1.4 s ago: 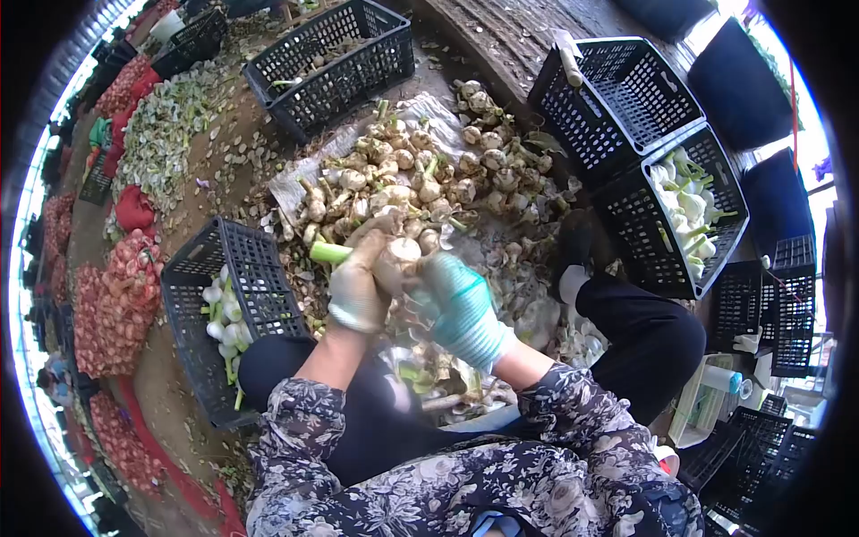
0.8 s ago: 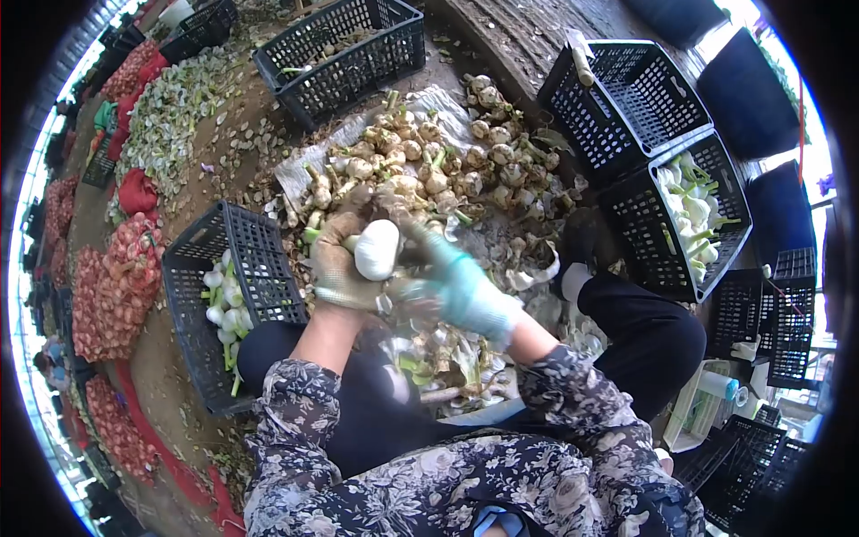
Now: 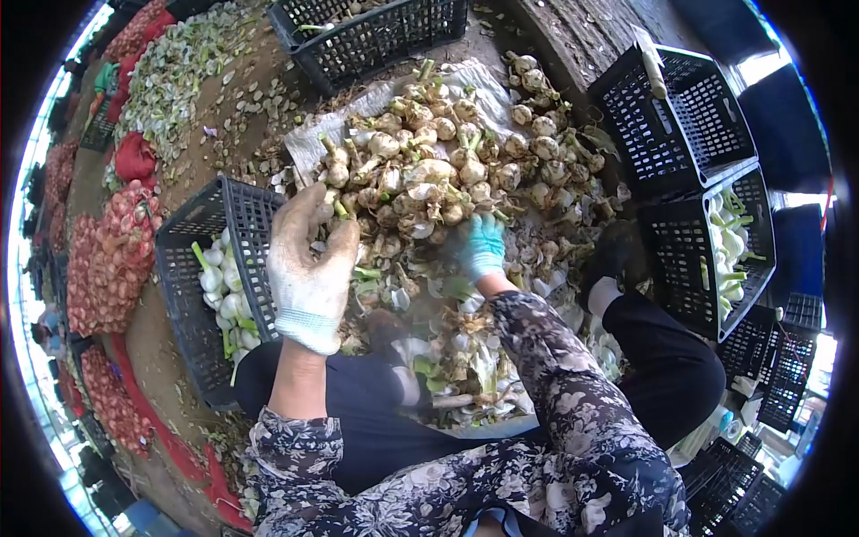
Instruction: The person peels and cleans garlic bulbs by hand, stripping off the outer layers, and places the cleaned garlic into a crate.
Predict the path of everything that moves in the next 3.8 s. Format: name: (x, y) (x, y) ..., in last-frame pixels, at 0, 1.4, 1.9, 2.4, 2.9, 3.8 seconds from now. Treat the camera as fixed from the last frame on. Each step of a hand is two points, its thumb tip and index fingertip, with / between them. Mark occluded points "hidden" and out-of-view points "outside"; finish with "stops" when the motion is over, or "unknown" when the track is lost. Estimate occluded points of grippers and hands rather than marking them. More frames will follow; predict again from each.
large garlic bulb with green stalk: hidden (471, 259) (463, 262) (467, 274) (477, 270) (465, 299)
left hand: (347, 228)/(321, 192) (467, 293)/(478, 246) (498, 315)/(455, 227) (499, 320)/(462, 227) (469, 271)/(476, 240) (488, 361)/(488, 254)
right hand: (471, 239)/(472, 213) (550, 249)/(525, 233) (514, 250)/(509, 231) (507, 283)/(513, 256) (508, 270)/(511, 247) (527, 306)/(535, 286)

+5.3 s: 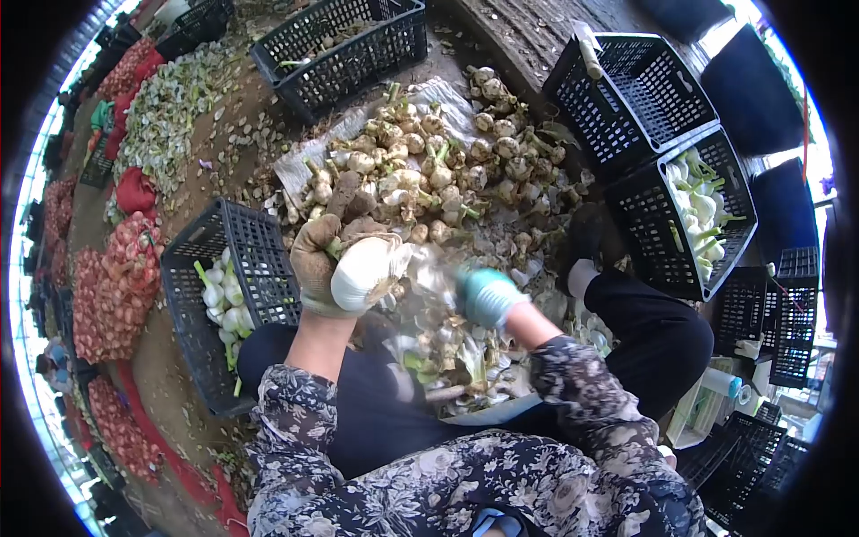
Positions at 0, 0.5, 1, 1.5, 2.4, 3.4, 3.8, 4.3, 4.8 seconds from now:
large garlic bulb with green stalk: (364, 271) (353, 252) (372, 240) (229, 259) (212, 321) stops
garlic bulb with green stalk: hidden hidden hidden hidden (399, 236) (410, 244) (411, 236) (412, 246) (425, 257)
left hand: (330, 225)/(359, 179) (323, 223)/(351, 186) (320, 217)/(325, 198) (205, 234)/(195, 234) (385, 238)/(383, 221) (423, 272)/(403, 200) (409, 235)/(411, 210) (433, 261)/(423, 221) (442, 289)/(429, 222)
right hand: (464, 299)/(450, 270) (426, 370)/(418, 356) (384, 342)/(369, 323) (484, 303)/(474, 287) (428, 241)/(419, 216) (429, 245)/(438, 233) (447, 244)/(443, 224) (462, 239)/(459, 218) (461, 229)/(456, 222)

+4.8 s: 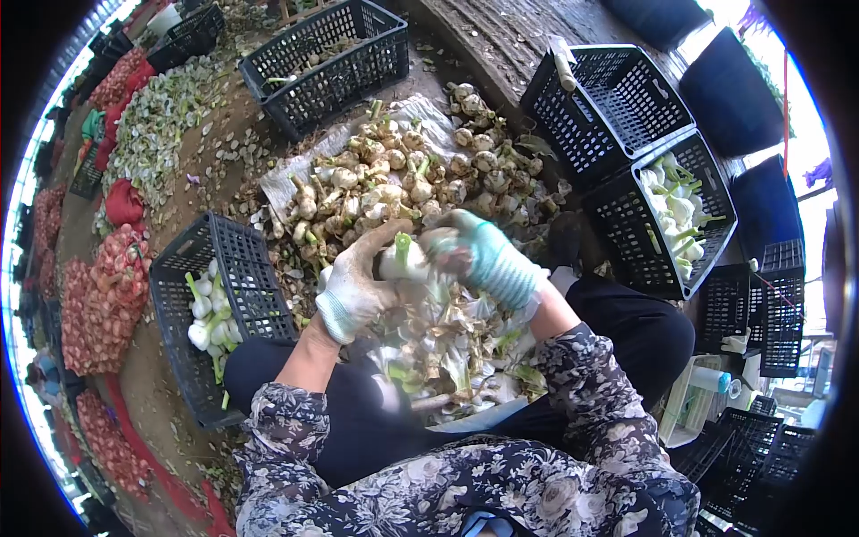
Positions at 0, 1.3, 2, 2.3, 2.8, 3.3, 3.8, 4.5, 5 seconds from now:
garlic bulb with green stalk: (404, 263) (366, 272) (341, 267) (354, 267) (419, 265) hidden hidden hidden hidden
garlic bulb with green stalk: hidden hidden hidden hidden hidden (439, 219) (400, 236) (395, 236) (405, 235)
left hand: (420, 293)/(408, 231) (316, 218)/(347, 213) (302, 227)/(334, 195) (316, 226)/(349, 191) (382, 227)/(395, 197) (352, 220)/(360, 213) (383, 225)/(386, 220) (417, 260)/(395, 208) (424, 260)/(402, 204)
right hand: (437, 236)/(434, 231) (399, 273)/(400, 249) (417, 319)/(408, 309) (411, 279)/(401, 218) (423, 275)/(424, 228) (447, 217)/(457, 211) (436, 224)/(432, 212) (418, 230)/(420, 215) (437, 229)/(429, 224)

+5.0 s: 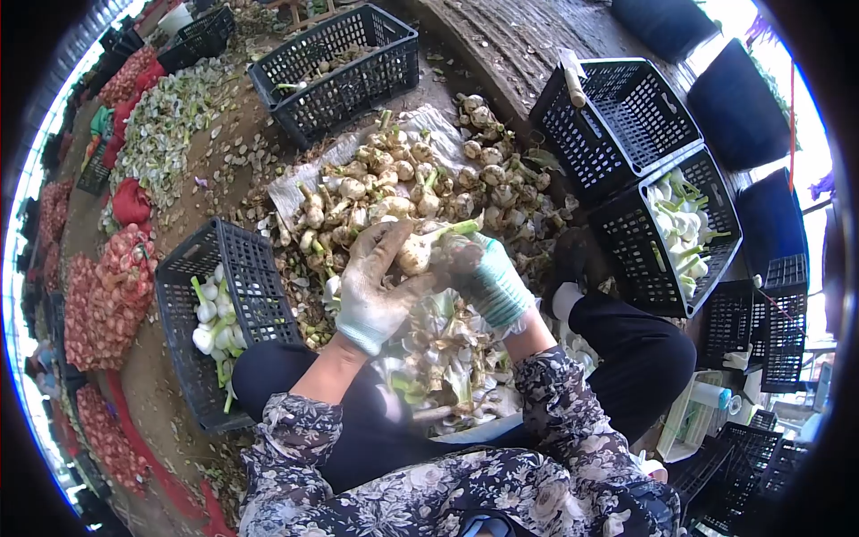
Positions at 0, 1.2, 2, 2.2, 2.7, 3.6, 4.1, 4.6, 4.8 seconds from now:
garlic bulb with green stalk: (412, 255) (419, 258) (413, 273) (424, 271) (424, 277) (295, 266) hidden hidden hidden
left hand: (430, 280)/(410, 225) (415, 263)/(413, 232) (426, 294)/(415, 234) (430, 296)/(427, 243) (423, 293)/(422, 247) (270, 243)/(262, 217) (328, 242)/(301, 216) (400, 251)/(400, 237) (395, 253)/(405, 237)
right hand: (444, 250)/(437, 243) (447, 261)/(443, 253) (478, 268)/(470, 250) (447, 255)/(440, 239) (449, 270)/(451, 257) (498, 291)/(502, 289) (511, 272)/(514, 252) (438, 263)/(423, 231) (434, 249)/(431, 210)

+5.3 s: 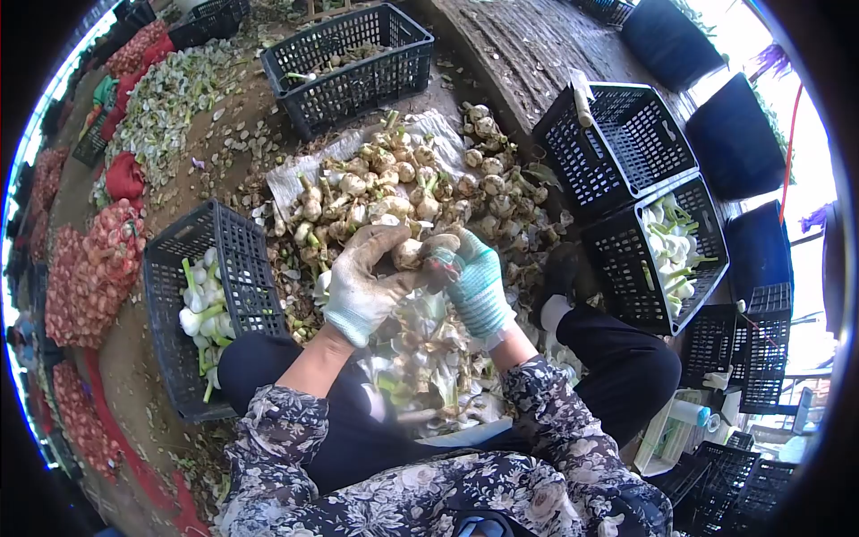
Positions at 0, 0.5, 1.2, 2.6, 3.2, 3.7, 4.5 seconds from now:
small garlic bulb: (408, 254) (419, 253) (415, 253) (424, 260) (427, 263) (430, 264) (394, 265)
left hand: (425, 280)/(412, 233) (434, 276)/(424, 233) (401, 245)/(412, 234) (421, 270)/(429, 254) (433, 284)/(434, 244) (433, 284)/(435, 255) (386, 242)/(405, 221)
right hand: (426, 254)/(429, 237) (443, 263)/(440, 247) (434, 249)/(435, 233) (461, 272)/(454, 263) (463, 312)/(461, 298) (464, 264)/(459, 248) (459, 301)/(446, 288)

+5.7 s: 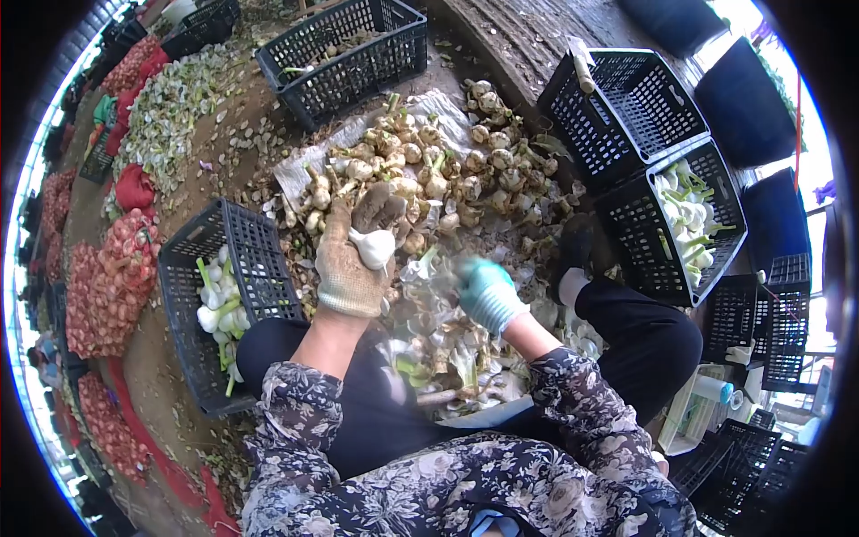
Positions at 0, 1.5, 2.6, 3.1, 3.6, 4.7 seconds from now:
garlic bulb with green stalk: hidden hidden hidden (431, 218) (412, 234) (415, 238)
left hand: (334, 203)/(374, 190) (371, 211)/(382, 204) (332, 217)/(344, 206) (419, 244)/(431, 230) (440, 260)/(405, 201) (421, 237)/(422, 216)
right hand: (445, 289)/(451, 280) (457, 252)/(456, 247) (391, 298)/(395, 286) (453, 237)/(443, 218) (479, 211)/(455, 220) (442, 247)/(447, 230)

